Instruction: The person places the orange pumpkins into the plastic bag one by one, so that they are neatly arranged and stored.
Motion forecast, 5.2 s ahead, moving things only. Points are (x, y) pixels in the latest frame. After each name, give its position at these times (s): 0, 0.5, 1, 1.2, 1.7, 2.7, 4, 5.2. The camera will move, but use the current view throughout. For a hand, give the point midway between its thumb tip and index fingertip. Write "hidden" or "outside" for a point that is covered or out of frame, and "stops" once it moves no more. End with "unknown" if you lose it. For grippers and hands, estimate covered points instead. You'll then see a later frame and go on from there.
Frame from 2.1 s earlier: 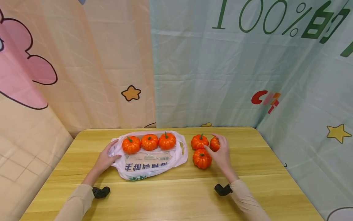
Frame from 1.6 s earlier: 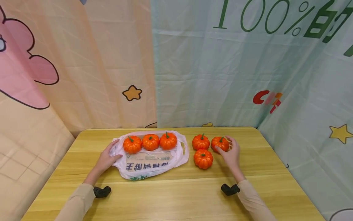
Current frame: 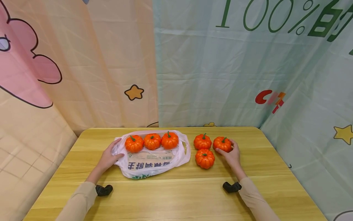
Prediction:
small orange pumpkin: (222, 145) (222, 143) (217, 140) (210, 141) (193, 148) (160, 155) (137, 158) (133, 161)
right hand: (223, 144) (223, 142) (217, 141) (211, 142) (193, 149) (159, 156) (135, 159) (131, 161)

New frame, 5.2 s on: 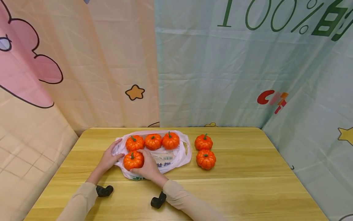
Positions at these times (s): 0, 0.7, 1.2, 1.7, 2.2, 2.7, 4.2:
right hand: (131, 161) (141, 156) (157, 152) (172, 150) (187, 151) (203, 151) (206, 159)

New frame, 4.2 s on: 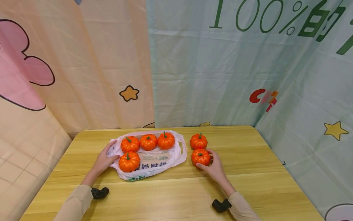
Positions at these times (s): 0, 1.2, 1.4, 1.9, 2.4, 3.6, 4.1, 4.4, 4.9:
small orange pumpkin: (201, 158) (197, 157) (194, 156) (187, 152) (177, 152) (153, 157) (150, 157) stops
right hand: (201, 157) (197, 157) (194, 156) (187, 153) (177, 152) (151, 157) (148, 157) stops

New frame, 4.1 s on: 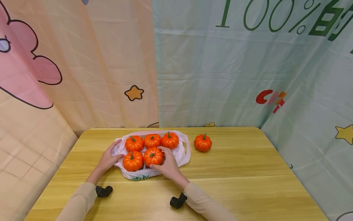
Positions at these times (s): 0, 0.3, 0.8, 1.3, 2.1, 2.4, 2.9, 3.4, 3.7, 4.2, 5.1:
right hand: (152, 157) (151, 157) (152, 158) (151, 158) (153, 159) (156, 158) (167, 157) (185, 152) (194, 150) (204, 145) (204, 142)

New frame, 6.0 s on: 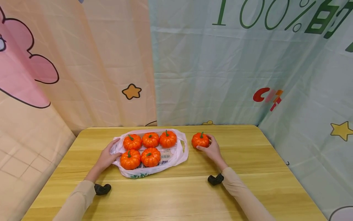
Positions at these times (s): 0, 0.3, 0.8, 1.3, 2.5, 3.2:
small orange pumpkin: (200, 141) (200, 141) (198, 143) (194, 141) (171, 149) (170, 155)
right hand: (201, 141) (201, 141) (199, 143) (194, 141) (171, 149) (170, 155)

